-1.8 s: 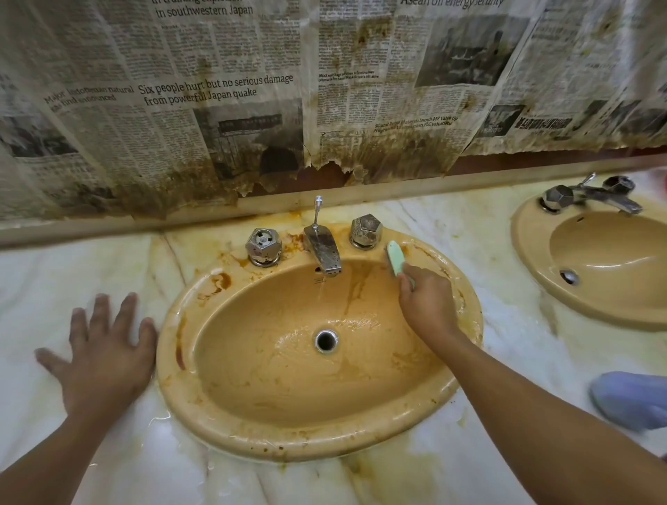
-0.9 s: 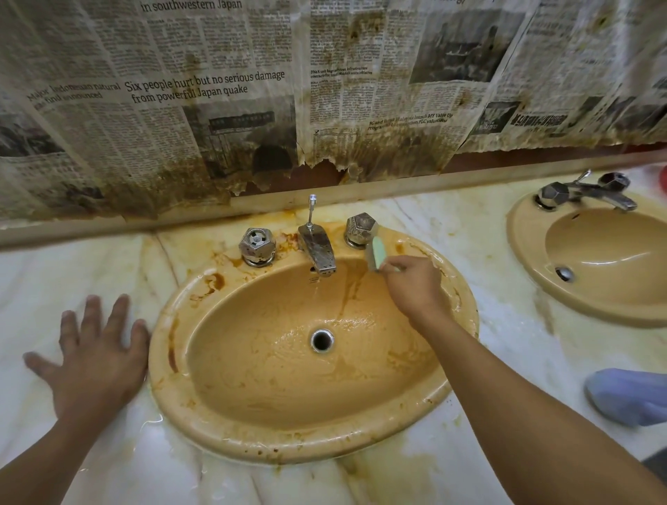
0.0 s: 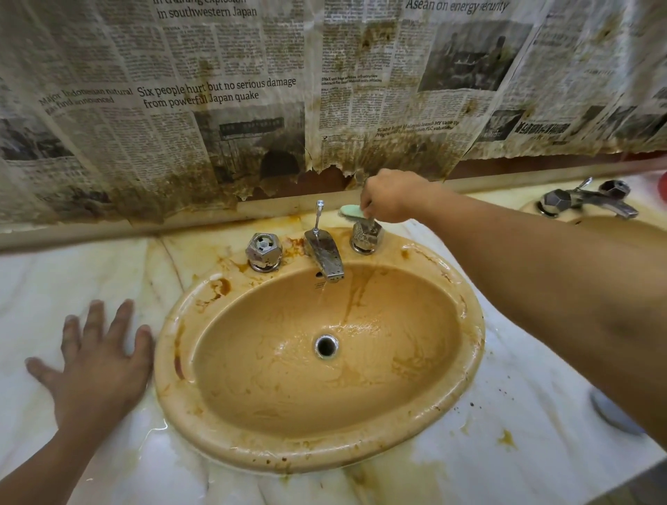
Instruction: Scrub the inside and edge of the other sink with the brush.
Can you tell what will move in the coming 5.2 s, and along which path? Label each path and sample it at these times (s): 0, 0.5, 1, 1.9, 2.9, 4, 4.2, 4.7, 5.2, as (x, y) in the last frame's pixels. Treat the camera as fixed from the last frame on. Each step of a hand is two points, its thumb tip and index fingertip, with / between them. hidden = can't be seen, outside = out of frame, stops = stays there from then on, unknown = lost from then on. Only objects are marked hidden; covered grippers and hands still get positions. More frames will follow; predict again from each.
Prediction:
light green scrub brush: (355, 212) (352, 217) (331, 244) (349, 241) (326, 248) (326, 225) (337, 233) (333, 259) (330, 277)
left hand: (134, 334)/(119, 322) (140, 331)/(121, 304) (140, 330)/(123, 304) (139, 329)/(122, 303) (140, 329)/(123, 304) (140, 330)/(125, 303) (139, 330)/(123, 304) (140, 331)/(124, 304) (138, 333)/(122, 312)
right hand: (369, 210)/(367, 214) (363, 220)/(367, 231) (347, 241)/(340, 242) (367, 241)/(358, 239) (344, 250)/(340, 253) (334, 224)/(331, 220) (349, 229)/(343, 225) (350, 263)/(339, 250) (350, 300)/(343, 279)

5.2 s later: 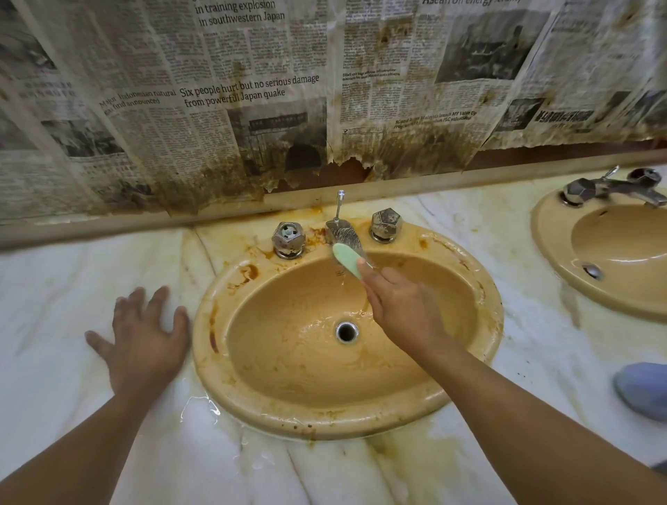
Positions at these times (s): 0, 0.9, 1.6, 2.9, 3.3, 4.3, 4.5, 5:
light green scrub brush: (351, 261) (372, 245) (356, 222) (375, 241) (355, 217) (358, 224) (372, 243) (371, 238)
left hand: (178, 311)/(163, 294) (172, 342)/(164, 318) (174, 339)/(161, 315) stops
right hand: (370, 282)/(363, 263) (382, 245)/(374, 246) (369, 228)/(366, 229) (387, 240)/(389, 252) (363, 222)/(367, 222) (367, 234)/(361, 240) (370, 260)/(380, 242) (369, 250)/(369, 248)

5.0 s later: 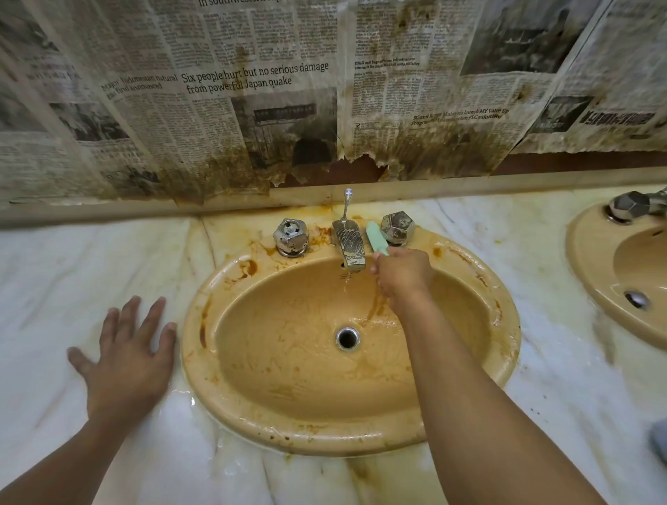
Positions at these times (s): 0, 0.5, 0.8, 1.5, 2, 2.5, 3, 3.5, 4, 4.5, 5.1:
light green scrub brush: (378, 242) (375, 226) (374, 215) (376, 235) (378, 256) (368, 234) (372, 258) (328, 260) (319, 243) (314, 252) (310, 238)
right hand: (376, 255)/(376, 253) (376, 237)/(381, 243) (370, 225)/(379, 229) (374, 254)/(374, 257) (385, 272)/(382, 273) (384, 240)/(376, 239) (386, 263)/(371, 270) (329, 290)/(333, 271) (323, 265)/(327, 258) (316, 269)/(319, 258) (310, 262)/(307, 257)

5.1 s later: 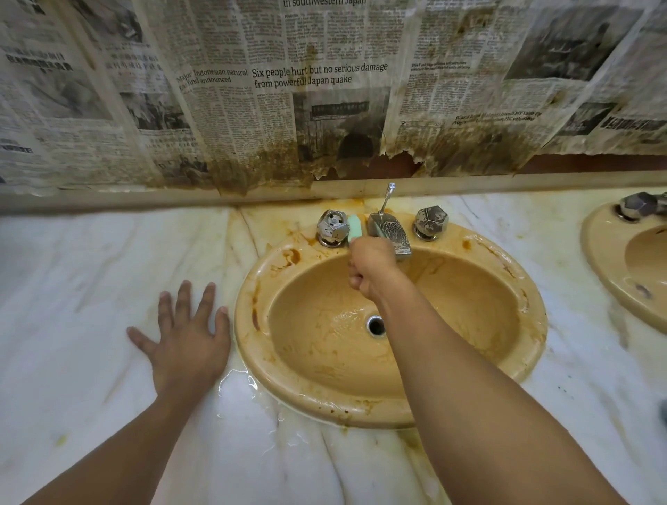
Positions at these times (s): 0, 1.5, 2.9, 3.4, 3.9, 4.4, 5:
light green scrub brush: (354, 229) (361, 230) (358, 226) (360, 223) (357, 220) (421, 165) (377, 204)
right hand: (356, 251)/(350, 247) (346, 246)/(356, 250) (357, 233)/(362, 236) (359, 235)/(364, 231) (358, 228)/(358, 231) (439, 169)/(435, 159) (402, 202)/(389, 199)

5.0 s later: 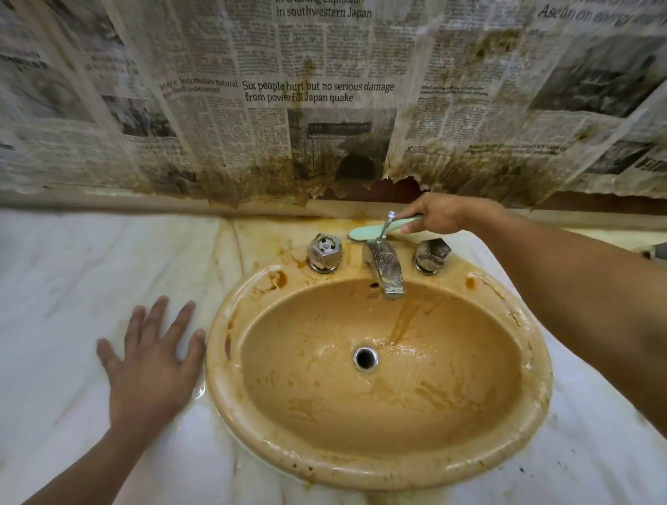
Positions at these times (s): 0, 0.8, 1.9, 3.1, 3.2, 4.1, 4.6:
light green scrub brush: (376, 230) (370, 232) (416, 276) (513, 315) (496, 307) (375, 288) (404, 304)
right hand: (402, 231)/(390, 225) (396, 231)/(382, 226) (425, 293)/(428, 280) (522, 331)/(517, 320) (506, 326)/(502, 313) (389, 314)/(392, 297) (404, 314)/(406, 289)

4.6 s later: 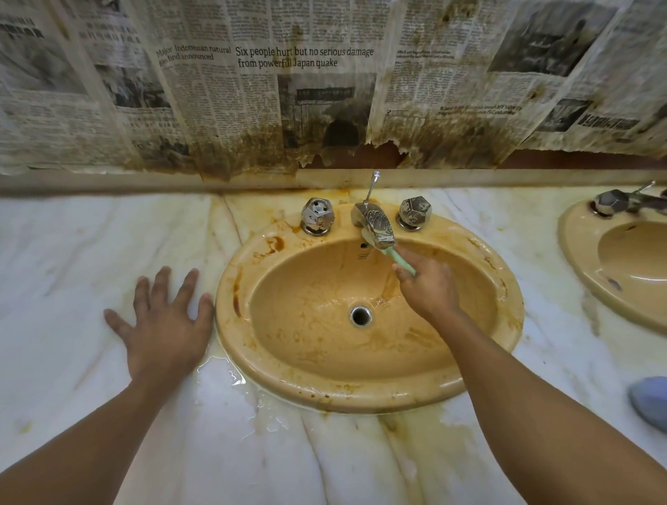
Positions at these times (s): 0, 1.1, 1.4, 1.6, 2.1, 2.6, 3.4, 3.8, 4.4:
light green scrub brush: (394, 255) (339, 236) (332, 232) (334, 224) (294, 230) (310, 242) (350, 238) (302, 240) (320, 199)
right hand: (395, 263)/(395, 242) (344, 244)/(338, 251) (338, 249)/(345, 233) (338, 241)/(345, 224) (302, 248)/(305, 245) (323, 263)/(322, 243) (352, 251)/(358, 240) (308, 254)/(313, 240) (328, 205)/(326, 209)

